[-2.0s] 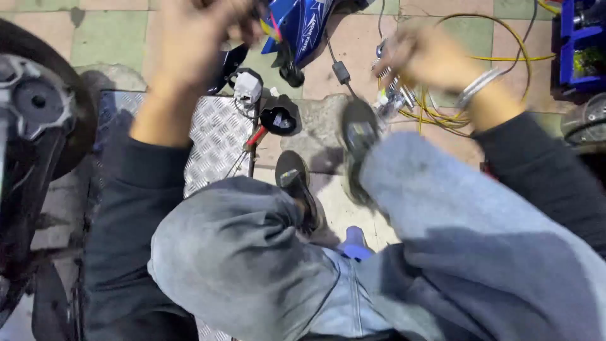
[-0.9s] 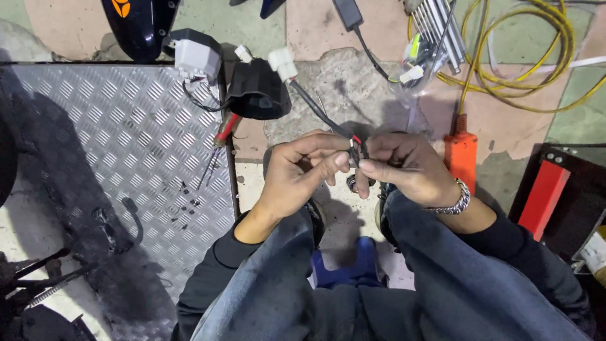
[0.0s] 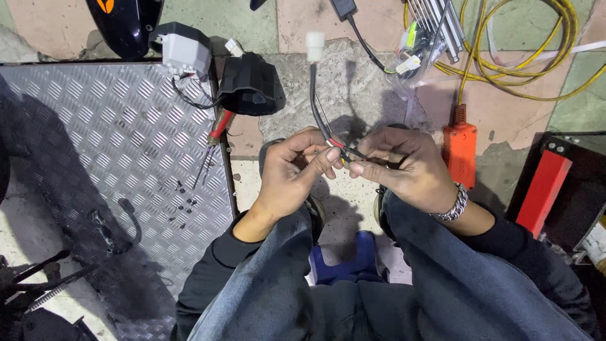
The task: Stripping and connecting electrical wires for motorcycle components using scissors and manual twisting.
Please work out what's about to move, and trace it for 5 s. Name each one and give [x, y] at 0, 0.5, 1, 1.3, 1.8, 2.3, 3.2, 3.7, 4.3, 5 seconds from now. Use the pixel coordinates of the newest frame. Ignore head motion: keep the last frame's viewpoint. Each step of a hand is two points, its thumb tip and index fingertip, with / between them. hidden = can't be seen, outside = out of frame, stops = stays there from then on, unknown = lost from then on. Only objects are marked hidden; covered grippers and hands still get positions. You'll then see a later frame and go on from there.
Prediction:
wire harness with white plug and black socket: [339, 148] [338, 145] [336, 154] [338, 151] [341, 157] [341, 160] [345, 155] [331, 169] [337, 167] [334, 164]
left hand: [335, 152]/[338, 146] [333, 150]/[331, 148] [336, 147]/[335, 151] [341, 150]/[334, 153] [342, 150]/[324, 169] [340, 162]/[339, 158] [342, 160]/[338, 145] [326, 154]/[328, 154] [329, 173]/[338, 166] [329, 181]/[333, 177]
right hand: [358, 168]/[362, 155] [362, 156]/[357, 157] [358, 161]/[346, 159] [353, 158]/[348, 155] [357, 158]/[346, 161] [354, 161]/[337, 160] [356, 149]/[354, 170] [349, 165]/[341, 167] [353, 159]/[352, 166] [349, 164]/[340, 157]

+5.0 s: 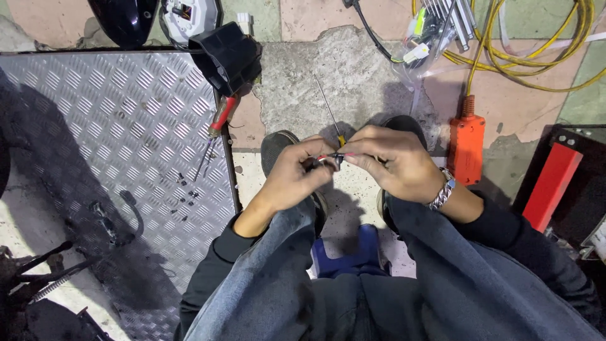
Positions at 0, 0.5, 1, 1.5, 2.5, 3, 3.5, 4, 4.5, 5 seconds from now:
wire harness with white plug and black socket: [336, 157] [345, 153] [326, 165] [340, 154] [340, 150] [326, 166] [336, 152] [342, 153] [327, 165] [332, 160]
left hand: [330, 175]/[335, 171] [335, 156]/[341, 153] [314, 133]/[317, 136] [335, 158]/[337, 147] [331, 152]/[336, 147] [327, 149]/[331, 150] [336, 157]/[334, 142] [328, 157]/[340, 154] [335, 150]/[334, 154] [330, 168]/[329, 141]
right hand: [351, 157]/[342, 150] [356, 150]/[348, 154] [350, 165]/[335, 158] [349, 155]/[343, 156] [353, 147]/[347, 151] [342, 163]/[336, 157] [344, 146]/[338, 146] [348, 147]/[342, 161] [341, 162]/[334, 162] [344, 161]/[337, 171]

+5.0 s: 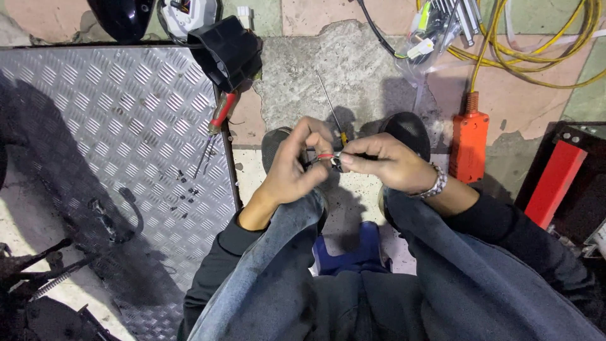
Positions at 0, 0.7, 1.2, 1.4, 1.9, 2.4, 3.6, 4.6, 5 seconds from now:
wire harness with white plug and black socket: [335, 157] [341, 155] [338, 149] [336, 154] [348, 156] [346, 152] [336, 149] [339, 144] [341, 148]
small crumpled scrap of black tape: [336, 166] [310, 121] [288, 85] [291, 96] [297, 123] stops
left hand: [333, 165]/[332, 138] [333, 157]/[339, 155] [288, 108]/[290, 90] [303, 112]/[294, 115] [340, 158]/[344, 156] [338, 143]/[338, 161] [310, 125]/[320, 131] [332, 150]/[328, 146] [333, 162]/[332, 157]
right hand: [347, 158]/[339, 168] [347, 160]/[338, 164] [350, 151]/[342, 156] [349, 158]/[343, 159] [339, 165]/[349, 154] [350, 142]/[357, 154] [353, 153]/[349, 167] [355, 147]/[357, 141] [350, 151]/[347, 144]

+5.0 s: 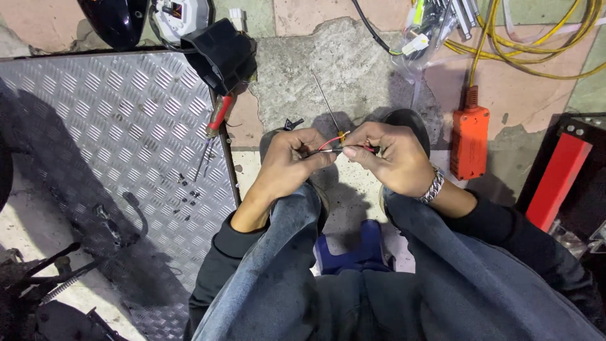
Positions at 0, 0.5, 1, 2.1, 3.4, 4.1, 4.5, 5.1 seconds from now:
wire harness with white plug and black socket: [336, 148] [335, 145] [333, 160] [327, 162] [327, 161] [327, 156] [326, 150] [340, 152]
left hand: [330, 161]/[328, 157] [330, 171]/[308, 137] [328, 157]/[322, 165] [326, 149]/[309, 160] [306, 113]/[329, 139] [317, 139]/[305, 157] [319, 120]/[321, 144] [333, 164]/[347, 154]
right hand: [345, 151]/[342, 143] [350, 145]/[353, 150] [343, 161]/[345, 165] [334, 175]/[337, 176] [343, 163]/[337, 163] [346, 168]/[340, 160] [341, 154]/[340, 153] [353, 150]/[346, 166]

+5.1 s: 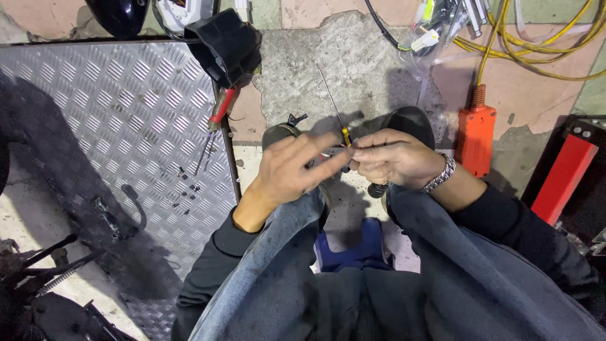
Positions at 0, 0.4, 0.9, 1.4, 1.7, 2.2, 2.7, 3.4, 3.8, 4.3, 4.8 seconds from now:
wire harness with white plug and black socket: [345, 151] [330, 158] [338, 147] [339, 143] [326, 154] [345, 150] [328, 155] [346, 149] [325, 151] [333, 151] [335, 144]
long strip of black electrical tape: hidden hidden [341, 164] [328, 142] [333, 149] [342, 161] [318, 141] [338, 163] [321, 144] [321, 141] [311, 148]
left hand: [337, 163]/[352, 153] [319, 138]/[309, 160] [329, 159]/[321, 118] [320, 136]/[319, 139] [310, 117]/[317, 140] [326, 154]/[338, 147] [306, 139]/[310, 138] [326, 155]/[339, 148] [308, 137]/[311, 146] [312, 140]/[316, 126] [329, 154]/[335, 141]
right hand: [358, 149]/[350, 165] [343, 158]/[340, 159] [351, 144]/[352, 145] [346, 149]/[346, 154] [348, 161]/[334, 150] [352, 147]/[356, 162] [344, 158]/[333, 151] [354, 148]/[351, 162] [351, 160]/[337, 153] [336, 157]/[346, 160] [340, 151]/[349, 162]

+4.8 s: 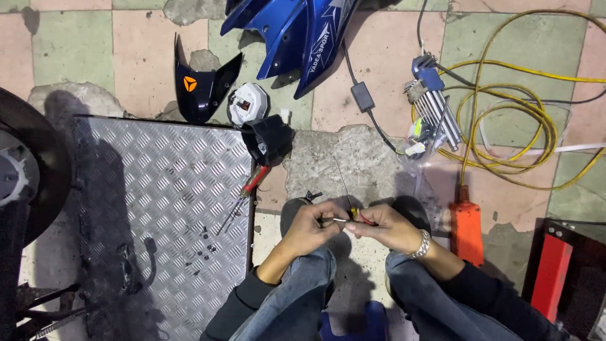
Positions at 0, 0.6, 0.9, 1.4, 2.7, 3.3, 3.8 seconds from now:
wire harness with white plug and black socket: [346, 221] [356, 209] [354, 213] [344, 223] [337, 227] [347, 223] [354, 222]
long strip of black electrical tape: [327, 222] [354, 222] [351, 224] [338, 211] [329, 206] [352, 198] hidden
left hand: [340, 228]/[346, 218] [348, 216]/[350, 211] [346, 220]/[348, 217] [332, 198]/[327, 214] [319, 204]/[322, 206] [338, 206]/[320, 181] [339, 207]/[335, 182]
right hand: [349, 227]/[357, 238] [360, 206]/[365, 223] [357, 213]/[362, 226] [358, 228]/[351, 214] [354, 225]/[345, 221] [354, 229]/[355, 224] [356, 260]/[365, 265]

